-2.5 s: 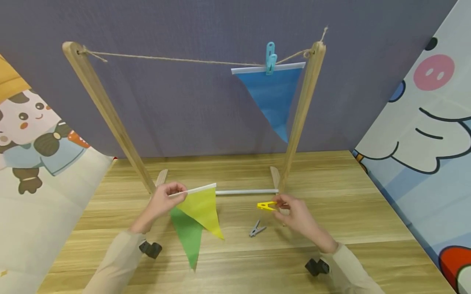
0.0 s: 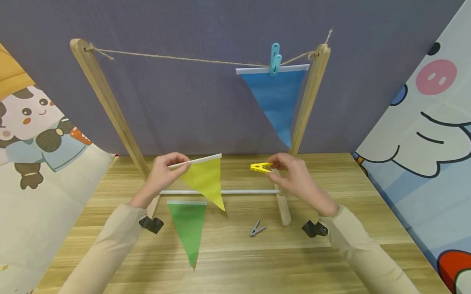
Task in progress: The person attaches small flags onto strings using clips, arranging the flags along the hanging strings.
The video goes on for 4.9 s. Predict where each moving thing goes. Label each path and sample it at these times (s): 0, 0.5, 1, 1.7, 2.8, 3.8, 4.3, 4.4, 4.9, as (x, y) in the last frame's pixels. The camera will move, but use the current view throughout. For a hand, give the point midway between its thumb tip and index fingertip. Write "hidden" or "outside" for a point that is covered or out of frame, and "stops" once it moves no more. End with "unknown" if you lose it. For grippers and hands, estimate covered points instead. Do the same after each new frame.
yellow triangular flag: (206, 176) (207, 169) (207, 163) (207, 147) (211, 125) (211, 104) (210, 96) (210, 96) (211, 92)
yellow clothespin: (261, 167) (260, 162) (258, 158) (260, 147) (260, 129) (251, 104) (242, 78) (240, 73) (224, 49)
left hand: (189, 165) (189, 158) (190, 149) (187, 133) (188, 108) (190, 76) (186, 67) (186, 66) (187, 62)
right hand: (271, 169) (269, 163) (268, 159) (270, 147) (271, 129) (262, 104) (254, 76) (250, 69) (228, 38)

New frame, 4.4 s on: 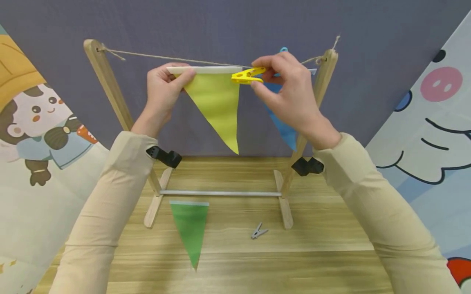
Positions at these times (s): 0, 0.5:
yellow clothespin: (247, 76) (233, 52)
right hand: (258, 72) (237, 41)

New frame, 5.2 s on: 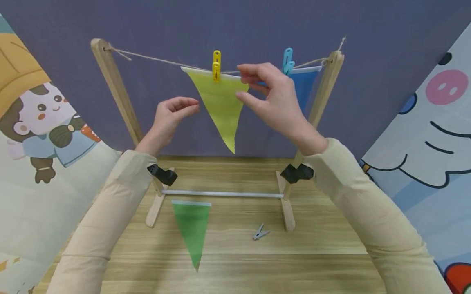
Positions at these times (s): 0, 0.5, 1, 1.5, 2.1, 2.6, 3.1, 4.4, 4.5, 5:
left hand: (199, 105) (194, 118) (191, 130) (188, 139) (186, 148) (185, 154) (182, 162) (183, 180) (183, 181) (181, 188)
right hand: (240, 80) (244, 99) (248, 112) (249, 124) (251, 136) (252, 145) (253, 153) (257, 177) (257, 179) (257, 191)

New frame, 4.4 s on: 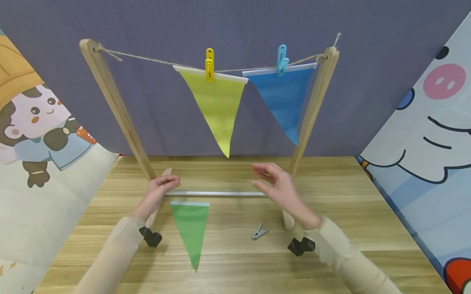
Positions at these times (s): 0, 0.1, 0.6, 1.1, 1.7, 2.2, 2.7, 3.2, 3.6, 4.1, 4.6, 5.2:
green triangular flag: (191, 227) (191, 227) (191, 227) (191, 227) (191, 227) (191, 227) (192, 227) (194, 228) (197, 225) (197, 223) (198, 223) (198, 215)
left hand: (180, 180) (180, 182) (178, 188) (177, 192) (175, 196) (175, 200) (177, 204) (177, 206) (177, 207) (176, 209) (178, 209) (178, 198)
right hand: (254, 176) (254, 178) (255, 190) (255, 201) (255, 209) (257, 214) (257, 223) (255, 229) (257, 229) (260, 231) stops

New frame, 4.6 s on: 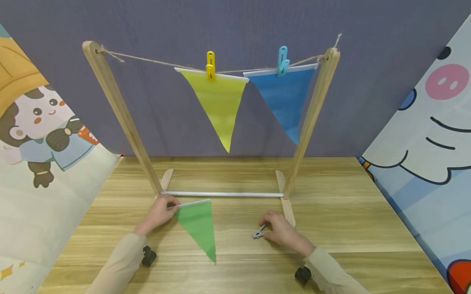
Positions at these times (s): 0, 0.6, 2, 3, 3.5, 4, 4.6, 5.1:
green triangular flag: (199, 223) (199, 215) (195, 204) (190, 189) (191, 185) (192, 177) (190, 162) (185, 153)
gray clothespin: (260, 233) (258, 230) (255, 208) (253, 192) (251, 181) (246, 172) (241, 164) (234, 155)
left hand: (179, 209) (179, 199) (176, 186) (171, 174) (170, 170) (170, 159) (168, 145) (162, 133)
right hand: (264, 233) (263, 231) (261, 210) (259, 194) (257, 183) (252, 175) (248, 165) (242, 156)

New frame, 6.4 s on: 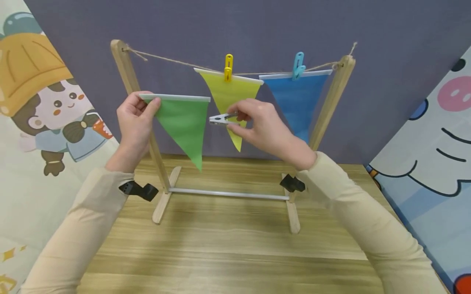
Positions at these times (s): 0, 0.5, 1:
green triangular flag: (185, 122) (175, 109) (175, 100)
gray clothespin: (222, 119) (204, 90) (187, 70)
left hand: (157, 95) (147, 78) (140, 68)
right hand: (229, 119) (212, 89) (190, 61)

